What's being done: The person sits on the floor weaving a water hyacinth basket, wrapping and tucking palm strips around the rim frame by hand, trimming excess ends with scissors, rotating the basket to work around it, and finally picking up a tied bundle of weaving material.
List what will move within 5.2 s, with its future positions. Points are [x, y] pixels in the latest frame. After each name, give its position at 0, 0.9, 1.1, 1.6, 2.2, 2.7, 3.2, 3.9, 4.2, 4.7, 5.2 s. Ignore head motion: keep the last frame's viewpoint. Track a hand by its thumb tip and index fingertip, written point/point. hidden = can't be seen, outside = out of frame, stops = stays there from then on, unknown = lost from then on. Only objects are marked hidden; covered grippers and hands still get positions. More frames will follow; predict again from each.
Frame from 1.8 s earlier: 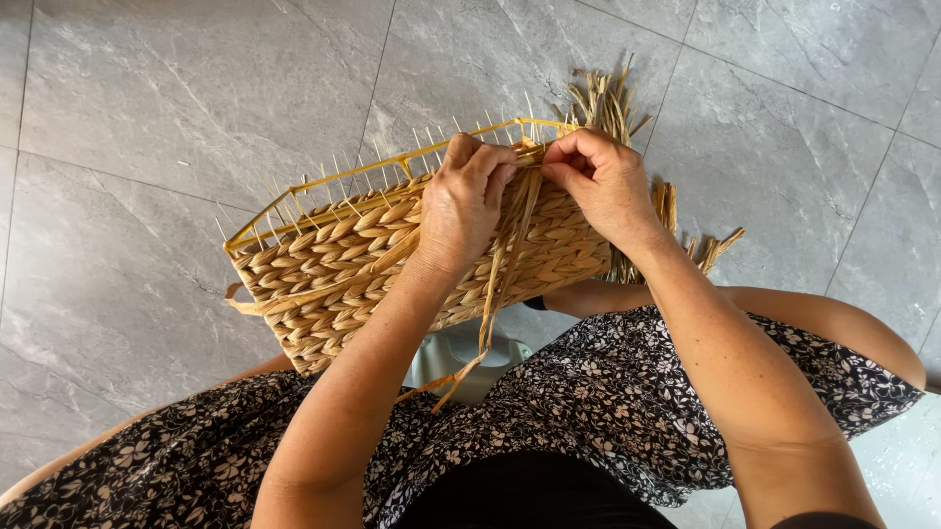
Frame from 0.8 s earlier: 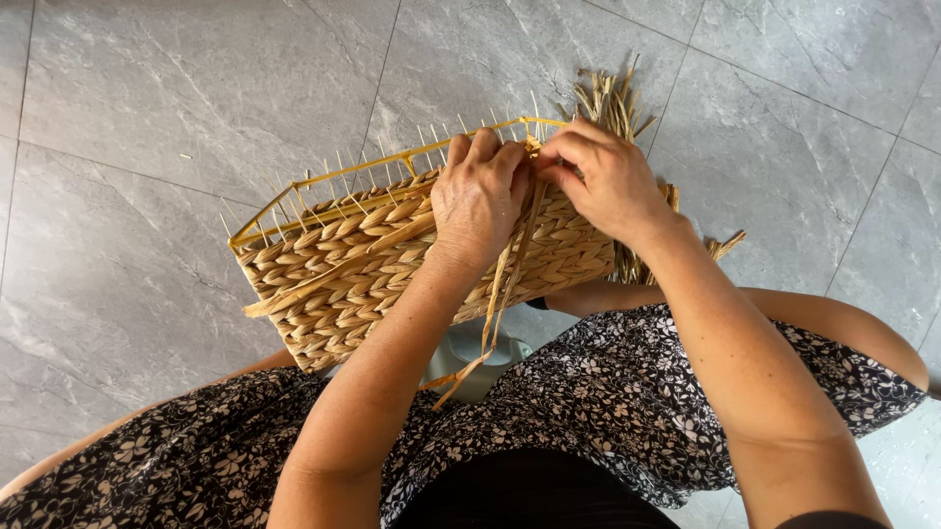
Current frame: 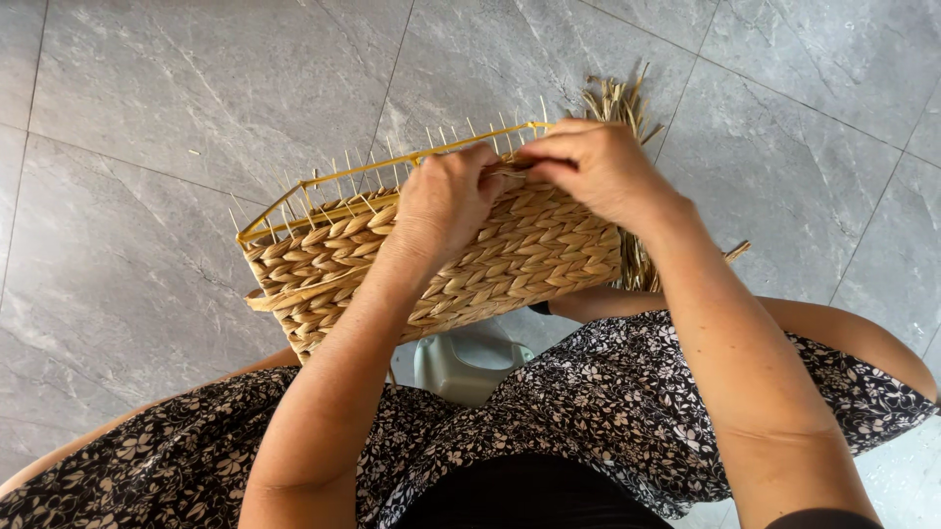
long tan weaving strips: [497, 173] [427, 179] [435, 212] [468, 199] [394, 226] [370, 264] [385, 164] [388, 230] [376, 224] [453, 211] [439, 211]
left hand: [496, 178]/[486, 170] [517, 168]/[509, 155] [526, 201]/[526, 175] [456, 187]/[447, 182] [489, 200]/[493, 172] [495, 190]/[481, 185] [510, 195]/[484, 199] [499, 195]/[493, 170] [480, 198]/[462, 200] [452, 204]/[422, 217] [436, 210]/[411, 210]
right hand: [532, 174]/[522, 155] [528, 150]/[526, 135] [519, 164]/[518, 154] [524, 163]/[528, 155] [525, 160]/[527, 153] [524, 165]/[518, 160] [508, 165]/[513, 149] [508, 168]/[509, 163] stops

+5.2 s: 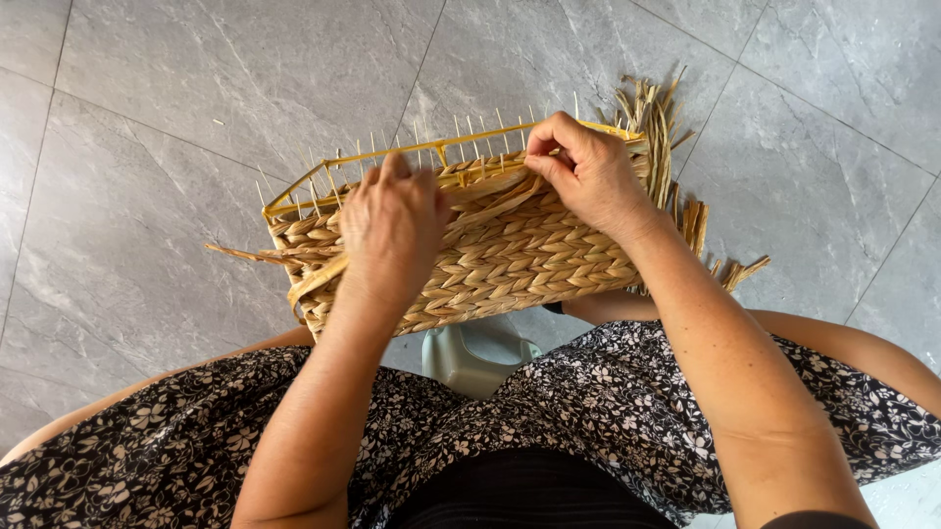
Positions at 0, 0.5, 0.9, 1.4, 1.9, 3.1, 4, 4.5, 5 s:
woven basket with yellow wire frame: [457, 237] [459, 238] [458, 237] [463, 235] [464, 237] [471, 236] stops
long tan weaving strips: [459, 201] [394, 241] [469, 184] [418, 132] [483, 227] [374, 248] [392, 177] [397, 182] [377, 211]
left hand: [456, 200]/[430, 198] [503, 196]/[492, 169] [476, 177]/[469, 156] [494, 165]/[483, 165] [520, 191]/[511, 180] [483, 190]/[472, 181] [487, 205]/[481, 200] [495, 167]/[488, 162] [452, 178]/[438, 180]
right hand: [526, 161]/[536, 152] [534, 159]/[531, 151] [504, 173]/[505, 165] [520, 155]/[517, 144] [506, 168]/[506, 160] [506, 171]/[501, 164] [496, 162]/[504, 148] [510, 154]/[509, 136] [495, 170]/[501, 164]

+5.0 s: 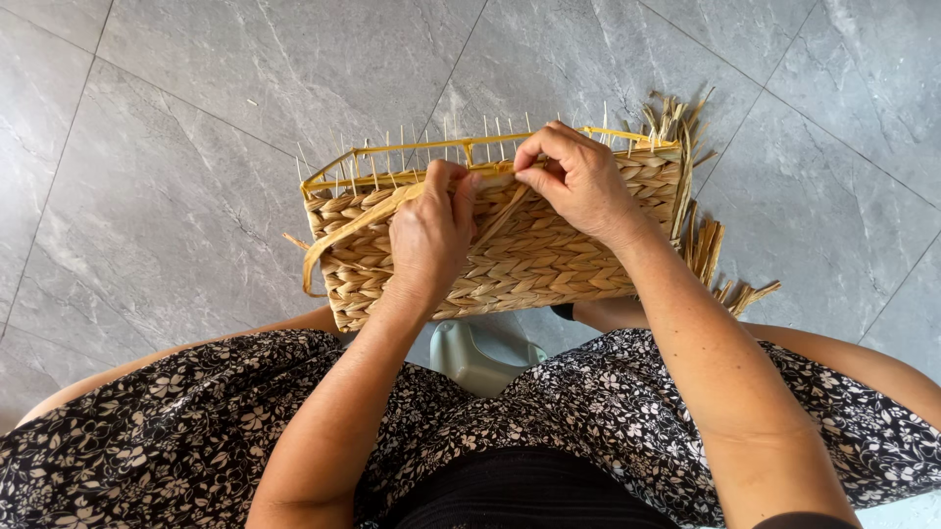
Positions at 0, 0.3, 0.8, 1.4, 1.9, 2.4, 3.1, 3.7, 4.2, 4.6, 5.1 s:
long tan weaving strips: [397, 203] [395, 208] [375, 221] [417, 117] [426, 129] [427, 126] [468, 213] [487, 244] [490, 214] [494, 191] [505, 189]
left hand: [474, 177]/[460, 177] [466, 196]/[447, 185] [490, 186]/[476, 182] [486, 186]/[476, 179] [507, 203]/[495, 190] [512, 192]/[499, 179] [517, 178]/[513, 165] [525, 193]/[520, 174] [521, 190]/[517, 174] [519, 188]/[513, 176] [505, 187]/[506, 170]
right hand: [517, 173]/[523, 167] [513, 162]/[529, 155] [507, 194]/[496, 170] [510, 157]/[521, 138] [524, 177]/[518, 163] [530, 189]/[523, 170] [509, 164]/[493, 164] [519, 174]/[503, 181] [519, 177]/[511, 187] [522, 177]/[499, 182] [525, 163]/[520, 165]

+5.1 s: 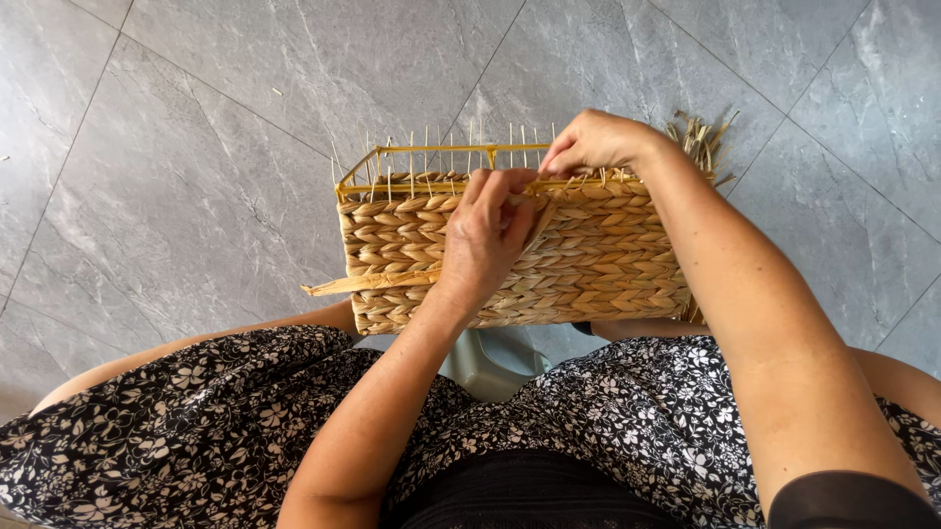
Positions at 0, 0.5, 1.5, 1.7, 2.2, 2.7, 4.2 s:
long tan weaving strips: [522, 198] [533, 215] [538, 220] [537, 223] [508, 249] [492, 262] [496, 287]
left hand: [524, 197]/[527, 180] [509, 221]/[518, 199] [522, 202]/[510, 197] [526, 202]/[515, 203] [471, 220]/[459, 224] [405, 203]/[407, 190] [474, 262]/[453, 232]
right hand: [542, 172]/[537, 174] [520, 181]/[511, 181] [522, 188]/[512, 194] [522, 187]/[509, 183] [559, 123]/[555, 112] [561, 182]/[567, 154] [660, 200]/[681, 176]

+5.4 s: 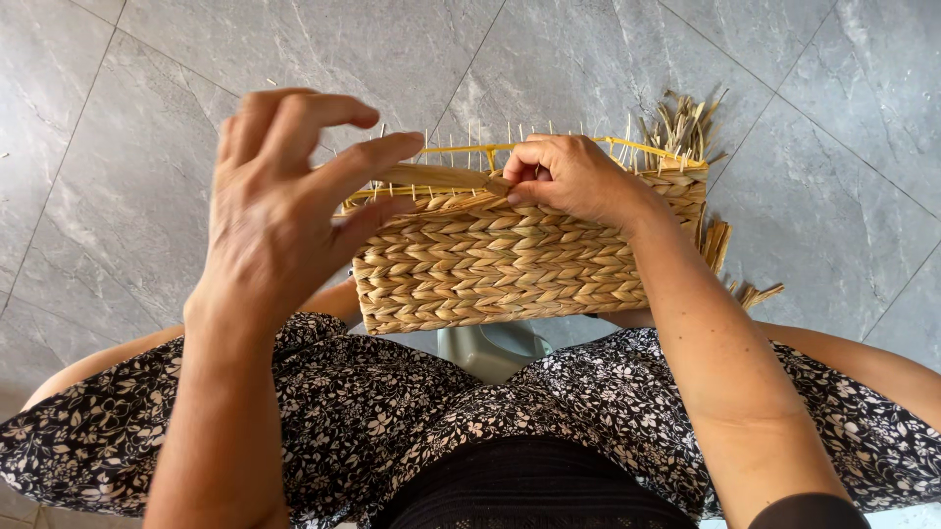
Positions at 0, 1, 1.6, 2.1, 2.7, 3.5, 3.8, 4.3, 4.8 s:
long tan weaving strips: [434, 176] [447, 109] [427, 216] [401, 191] [419, 156] [442, 186] [459, 207] [393, 202] [438, 180]
left hand: [403, 208]/[403, 167] [491, 192]/[481, 175] [364, 227]/[362, 232] [469, 206]/[457, 194] [482, 175]/[472, 165] [468, 219]/[456, 201] [457, 211]/[442, 214] [468, 249]/[466, 184] [439, 185]/[421, 170]
right hand: [508, 194]/[510, 183] [514, 188]/[506, 177] [511, 174]/[514, 172] [505, 199]/[495, 182] [508, 173]/[510, 158] [492, 193]/[490, 183] [493, 184]/[499, 178] [502, 169]/[501, 164] [476, 181]/[480, 172]

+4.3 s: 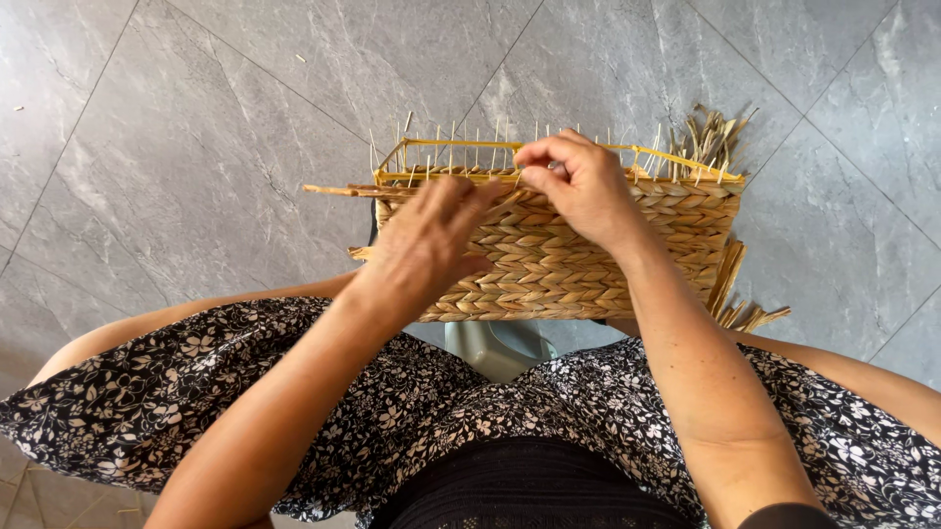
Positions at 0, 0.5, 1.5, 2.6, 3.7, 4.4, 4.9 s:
woven basket with yellow wire frame: [554, 237] [557, 236] [561, 236] [562, 233] [565, 231] [560, 233] [497, 243]
long tan weaving strips: [412, 193] [460, 174] [444, 151] [467, 191] [420, 170] [439, 206] [379, 220]
left hand: [483, 247]/[488, 181] [463, 180]/[446, 163] [503, 197]/[494, 193] [465, 198]/[449, 190] [479, 203]/[472, 192] [416, 181]/[388, 185] [324, 189]/[299, 189]
right hand: [525, 169]/[523, 164] [497, 179]/[502, 170] [509, 174]/[506, 164] [503, 178]/[495, 170] [484, 174]/[484, 165] [470, 163]/[478, 164] [851, 115]/[838, 130]

